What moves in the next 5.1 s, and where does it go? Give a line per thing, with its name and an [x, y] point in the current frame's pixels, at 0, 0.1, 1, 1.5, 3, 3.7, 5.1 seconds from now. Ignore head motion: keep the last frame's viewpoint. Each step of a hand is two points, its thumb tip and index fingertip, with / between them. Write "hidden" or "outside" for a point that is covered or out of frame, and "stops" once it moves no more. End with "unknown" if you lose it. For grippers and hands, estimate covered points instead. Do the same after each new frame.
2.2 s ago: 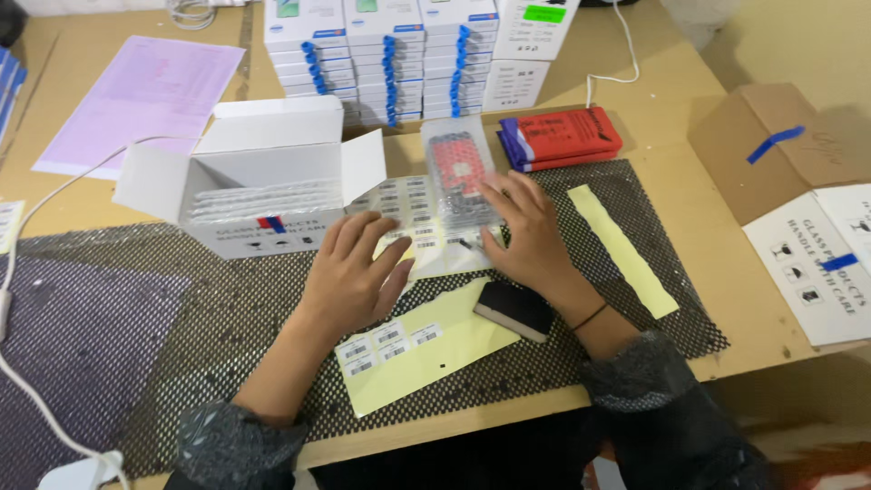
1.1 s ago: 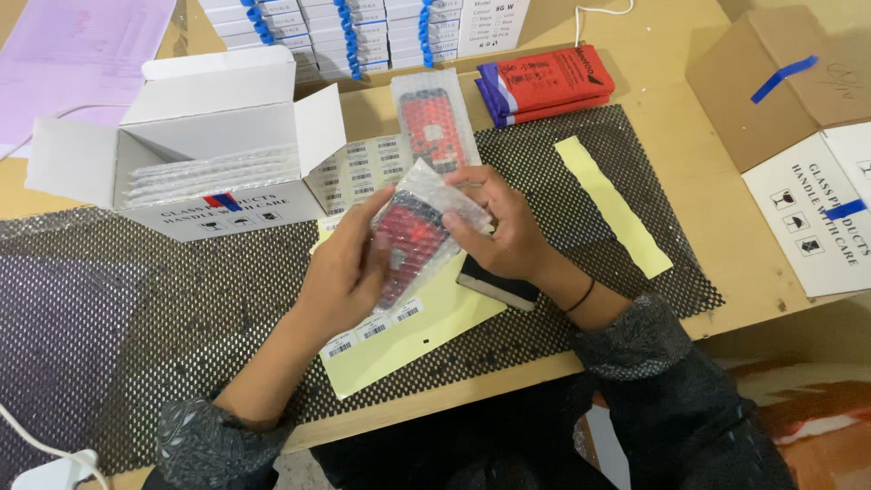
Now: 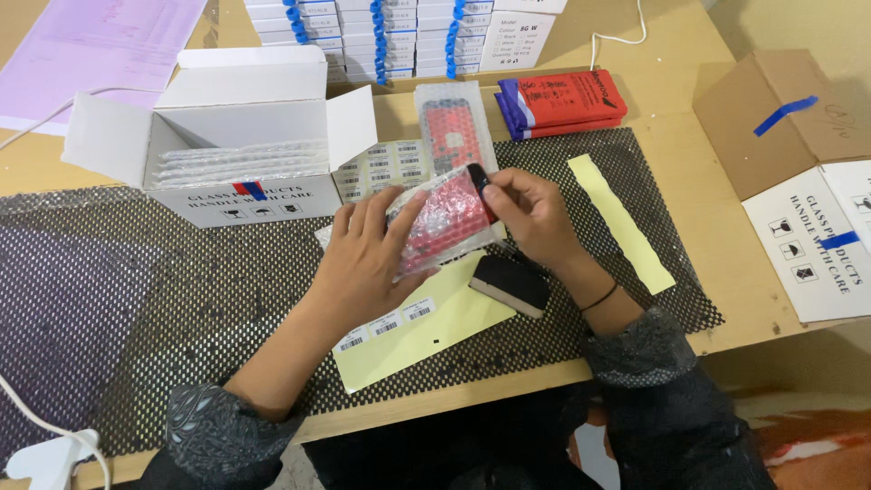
phone screen with red backing: [425, 222] [425, 228] [478, 243] [424, 219] [460, 193] [458, 195] [449, 198]
clear bubble wrap sleeve: [411, 226] [406, 231] [386, 238] stops
left hand: [428, 271]/[423, 191] [421, 271]/[421, 191] [436, 269]/[447, 213] [415, 235]/[415, 192] [438, 274]/[450, 272] [433, 274]/[445, 263] [439, 270]/[438, 257]
right hand: [486, 193]/[481, 203] [468, 219]/[477, 214] [495, 191]/[487, 200] [451, 251]/[436, 223] [466, 257]/[476, 215] [459, 261]/[472, 216] [447, 262]/[461, 216]

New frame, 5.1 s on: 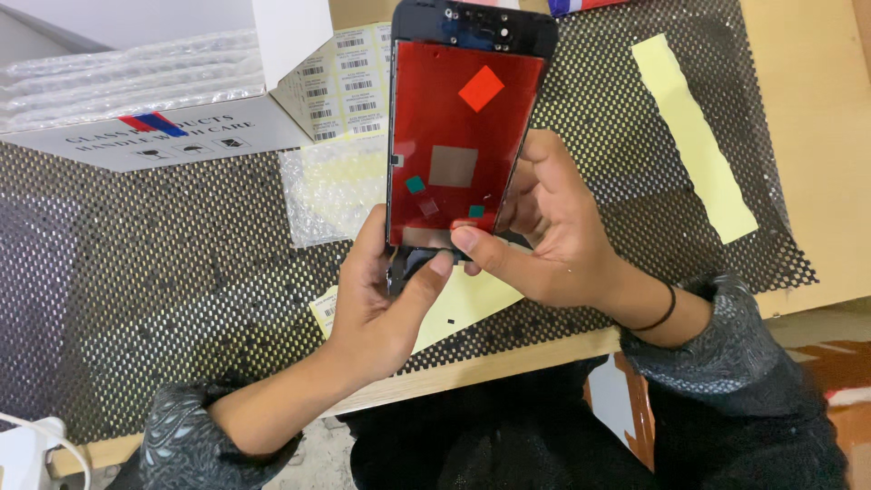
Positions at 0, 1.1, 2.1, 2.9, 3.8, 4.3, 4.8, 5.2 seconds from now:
phone screen with red backing: [460, 132] [509, 89] [552, 74] [548, 75] [552, 77] [542, 83] stops
left hand: [446, 257]/[445, 228] [445, 258]/[425, 195] [473, 272]/[440, 209] [461, 260]/[449, 247] [461, 262]/[444, 246] stops
right hand: [459, 237]/[481, 161] [506, 199]/[527, 119] [487, 222]/[560, 80] [482, 218]/[562, 72] [487, 218]/[571, 73] [479, 220]/[559, 75] stops

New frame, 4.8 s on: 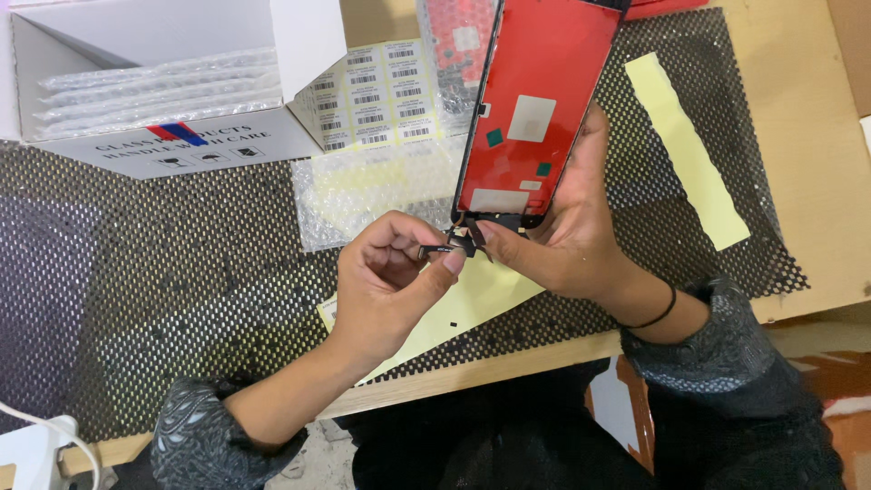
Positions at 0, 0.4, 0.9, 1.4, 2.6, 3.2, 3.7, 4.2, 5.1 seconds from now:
phone screen with red backing: [536, 98] [536, 96] [534, 101] [526, 112] [526, 134] [528, 149] [514, 154] [513, 157] [520, 158]
left hand: [457, 258]/[438, 252] [459, 260]/[442, 250] [462, 269]/[448, 248] [459, 257]/[455, 263] [454, 255]/[479, 238] [465, 254]/[462, 257] [468, 256]/[452, 247] stops
right hand: [480, 224]/[555, 94] [481, 222]/[553, 90] [482, 227]/[552, 93] [475, 219]/[536, 109] [474, 220]/[522, 114] [461, 225]/[470, 210] [457, 237]/[457, 168] [458, 233]/[458, 165] [456, 228]/[459, 163]

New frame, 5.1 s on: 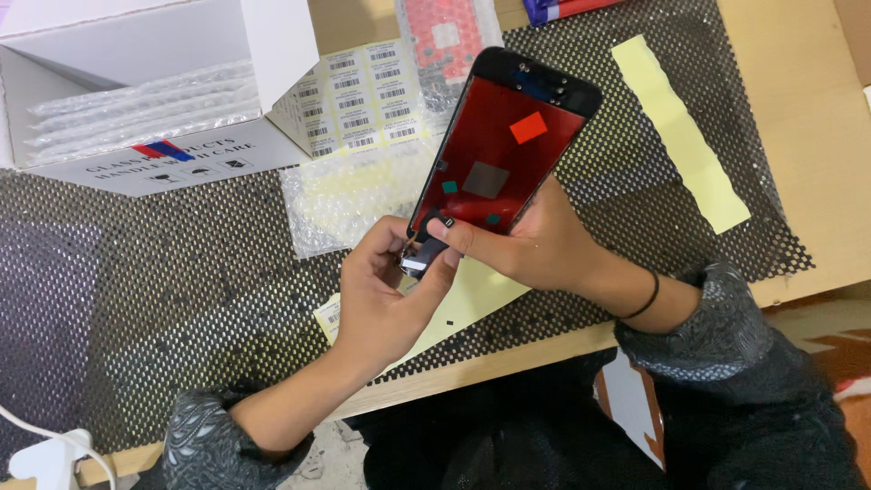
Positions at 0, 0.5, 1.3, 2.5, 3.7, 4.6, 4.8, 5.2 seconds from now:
phone screen with red backing: [499, 154] [509, 152] [555, 115] [546, 116] [521, 133] [517, 141] [511, 149] [497, 157]
left hand: [457, 254]/[442, 241] [449, 249]/[440, 240] [433, 246]/[412, 232] [428, 243]/[380, 226] [428, 244]/[413, 212] [437, 247]/[437, 227] [439, 249]/[435, 230] [451, 250]/[431, 237]
right hand: [439, 228]/[438, 162] [443, 224]/[436, 183] [476, 200]/[484, 122] [471, 211]/[490, 127] [457, 219]/[463, 135] [454, 223]/[459, 151] [451, 228]/[451, 159] [442, 228]/[435, 171]

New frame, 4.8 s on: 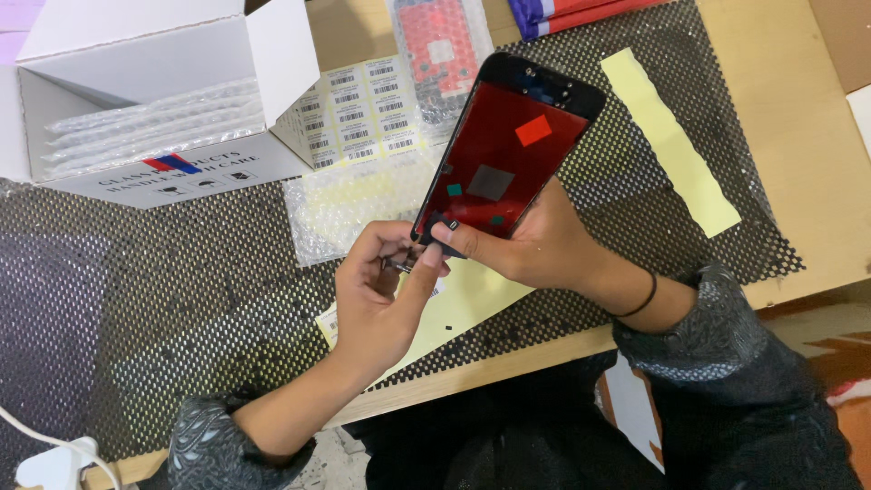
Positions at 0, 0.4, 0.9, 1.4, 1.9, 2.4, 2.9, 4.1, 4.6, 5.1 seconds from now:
phone screen with red backing: [502, 158] [489, 166] [477, 179] [477, 179] [488, 163] [495, 147] [494, 147] [477, 171] [471, 178] [477, 164]
left hand: [436, 255]/[432, 237] [447, 255]/[428, 243] [459, 262]/[427, 246] [460, 263]/[430, 246] [446, 255]/[440, 242] [426, 249]/[445, 242] [427, 250]/[448, 239] [453, 264]/[433, 258] [465, 269]/[432, 258] [473, 265]/[438, 251]
right hand: [447, 234]/[445, 168] [438, 234]/[430, 180] [431, 250]/[426, 188] [434, 247]/[427, 184] [443, 236]/[436, 176] [444, 233]/[440, 168] [445, 234]/[442, 168] [435, 252]/[426, 185] [432, 256]/[422, 192] [433, 242]/[423, 184]

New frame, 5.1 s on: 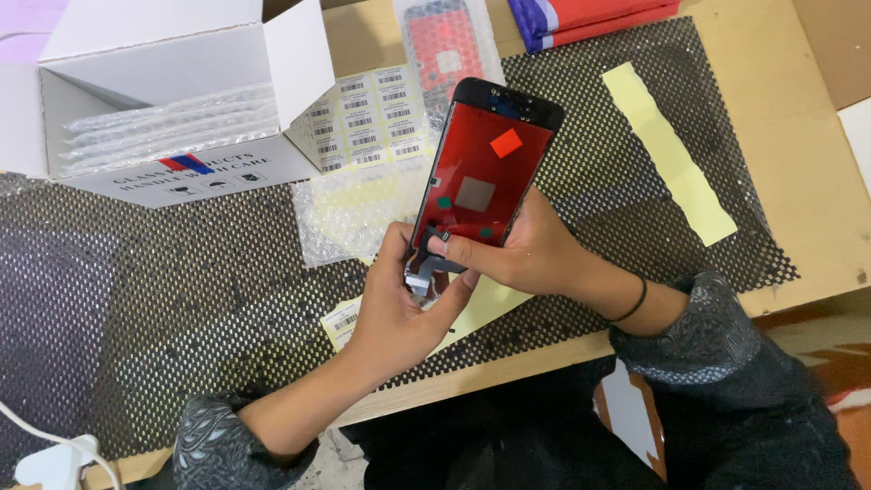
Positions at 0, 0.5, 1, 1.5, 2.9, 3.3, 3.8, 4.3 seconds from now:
phone screen with red backing: [485, 170] [487, 166] [499, 162] [494, 187] [514, 124] [508, 125] [503, 128] [499, 130]
left hand: [479, 267]/[445, 253] [462, 267]/[443, 253] [453, 261]/[449, 249] [432, 262]/[449, 262] [450, 258]/[445, 252] [430, 249]/[428, 243] [444, 257]/[419, 243] [443, 255]/[435, 254]
right hand: [440, 245]/[432, 188] [443, 245]/[437, 191] [458, 236]/[449, 173] [456, 251]/[443, 203] [462, 208]/[480, 158] [450, 221]/[473, 174] [450, 232]/[468, 164] [457, 222]/[473, 166]

